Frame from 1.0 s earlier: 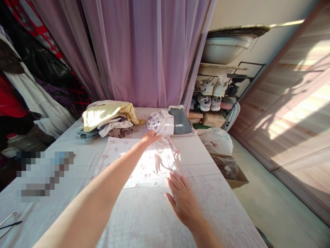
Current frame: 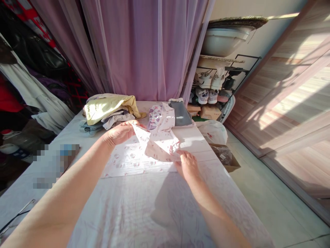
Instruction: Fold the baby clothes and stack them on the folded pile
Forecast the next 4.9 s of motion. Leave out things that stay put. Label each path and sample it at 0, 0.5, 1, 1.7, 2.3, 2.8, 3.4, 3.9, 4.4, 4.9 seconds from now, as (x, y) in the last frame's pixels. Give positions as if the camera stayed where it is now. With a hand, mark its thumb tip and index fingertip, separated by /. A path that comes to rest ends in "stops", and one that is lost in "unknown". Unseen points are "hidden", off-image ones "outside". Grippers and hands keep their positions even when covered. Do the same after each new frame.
left hand: (138, 126)/(140, 128) (120, 159)/(121, 159) (115, 155)/(116, 145) (127, 166)/(132, 158) (134, 169)/(136, 158) (127, 167)/(128, 158) (117, 133)/(121, 129) (118, 134)/(120, 135) (114, 146)/(117, 147) (111, 149)/(117, 149)
right hand: (178, 160)/(177, 153) (178, 165)/(172, 163) (179, 164)/(173, 163) (157, 163)/(152, 157) (159, 168)/(158, 156) (166, 165)/(161, 156) (169, 113)/(169, 106) (173, 104)/(172, 105) (178, 133)/(175, 135) (183, 155)/(179, 156)

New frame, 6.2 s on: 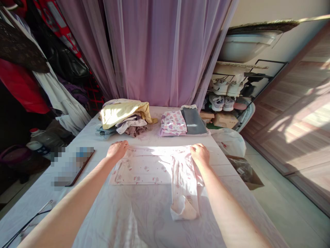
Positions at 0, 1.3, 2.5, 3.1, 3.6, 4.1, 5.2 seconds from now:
left hand: (127, 147)/(127, 148) (134, 153)/(136, 150) (185, 217)/(177, 199) (179, 201)/(180, 200) (149, 149)/(145, 150) (137, 154)/(135, 149) (165, 174)/(167, 174)
right hand: (191, 148)/(189, 150) (171, 161)/(169, 153) (198, 150)/(188, 147) (208, 156)/(197, 150) (207, 156)/(197, 152) (193, 156)/(189, 155) (187, 149)/(184, 146)

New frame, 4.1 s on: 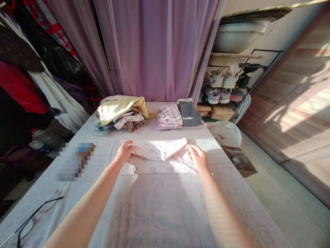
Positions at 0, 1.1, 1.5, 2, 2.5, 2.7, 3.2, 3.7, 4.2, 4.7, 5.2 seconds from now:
left hand: (135, 146)/(133, 142) (162, 163)/(164, 163) (168, 161)/(166, 157) (164, 158)/(165, 159) (139, 148)/(133, 147) (137, 145)/(135, 147) (138, 146)/(137, 139) (165, 157)/(161, 145) (161, 161)/(158, 148) (161, 160)/(161, 156) (163, 159)/(163, 160)
right hand: (188, 146)/(185, 145) (183, 140)/(180, 138) (185, 140)/(183, 138) (188, 144)/(185, 142) (181, 146)/(181, 146) (183, 146)/(182, 147) (180, 144)/(177, 142) (173, 151)/(170, 144) (177, 148)/(172, 147) (169, 153)/(164, 153) (171, 153)/(168, 155)

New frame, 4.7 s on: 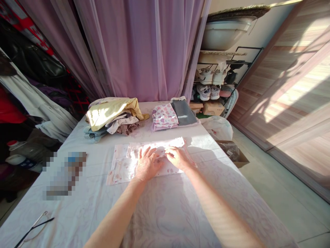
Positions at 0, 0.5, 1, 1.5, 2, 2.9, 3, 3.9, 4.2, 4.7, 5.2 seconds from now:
pale pink printed baby shirt: (150, 160) (150, 158) (149, 159) (152, 159) (148, 159) (161, 158) (164, 157) (177, 154) (172, 155) (170, 157) (172, 154)
left hand: (161, 162)/(159, 158) (162, 161)/(162, 162) (171, 171)/(171, 157) (141, 157)/(140, 149) (118, 159)/(114, 160) (151, 149)/(151, 145) unknown
right hand: (167, 154)/(163, 155) (170, 154)/(167, 156) (181, 145)/(179, 145) (163, 151)/(160, 142) (146, 164)/(145, 153) (155, 136)/(141, 141) (160, 134)/(148, 143) (185, 146)/(184, 137) (173, 146)/(169, 138) (171, 151)/(169, 142) (164, 165)/(162, 154)

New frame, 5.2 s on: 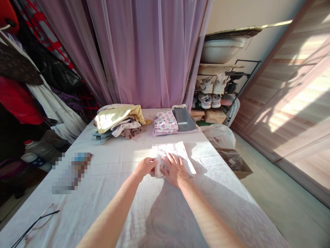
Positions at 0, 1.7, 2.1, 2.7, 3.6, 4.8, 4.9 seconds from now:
pale pink printed baby shirt: (170, 158) hidden (160, 116) (156, 114) stops
yellow strappy baby top: (119, 116) (119, 116) (119, 116) (119, 116) (121, 122) (146, 141) (147, 139)
left hand: (159, 161)/(158, 162) (129, 158)/(132, 155) (129, 158)/(132, 156) (126, 146)/(127, 139) (123, 135)/(125, 138) (98, 139)/(102, 139) (91, 132)/(97, 132)

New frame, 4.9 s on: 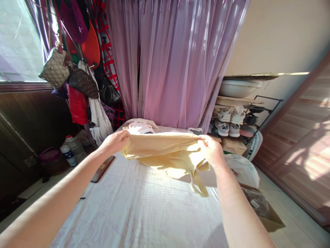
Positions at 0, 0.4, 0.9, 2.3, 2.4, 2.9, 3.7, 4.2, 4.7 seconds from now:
yellow strappy baby top: (166, 153) (167, 162) (163, 188) (162, 180) (163, 175) stops
left hand: (128, 138)/(130, 138) (139, 115)/(136, 116) (147, 164)/(148, 161) (149, 170)/(150, 163) (149, 169)/(150, 162) (133, 183)/(130, 173) (131, 179)/(129, 169) (125, 194)/(128, 196) (123, 218)/(128, 209)
right hand: (200, 141)/(197, 138) (218, 134)/(217, 132) (192, 163)/(186, 160) (178, 174)/(176, 167) (178, 176)/(177, 168) (196, 189)/(193, 185) (203, 198)/(197, 195) (206, 208)/(197, 199) (203, 203)/(201, 207)

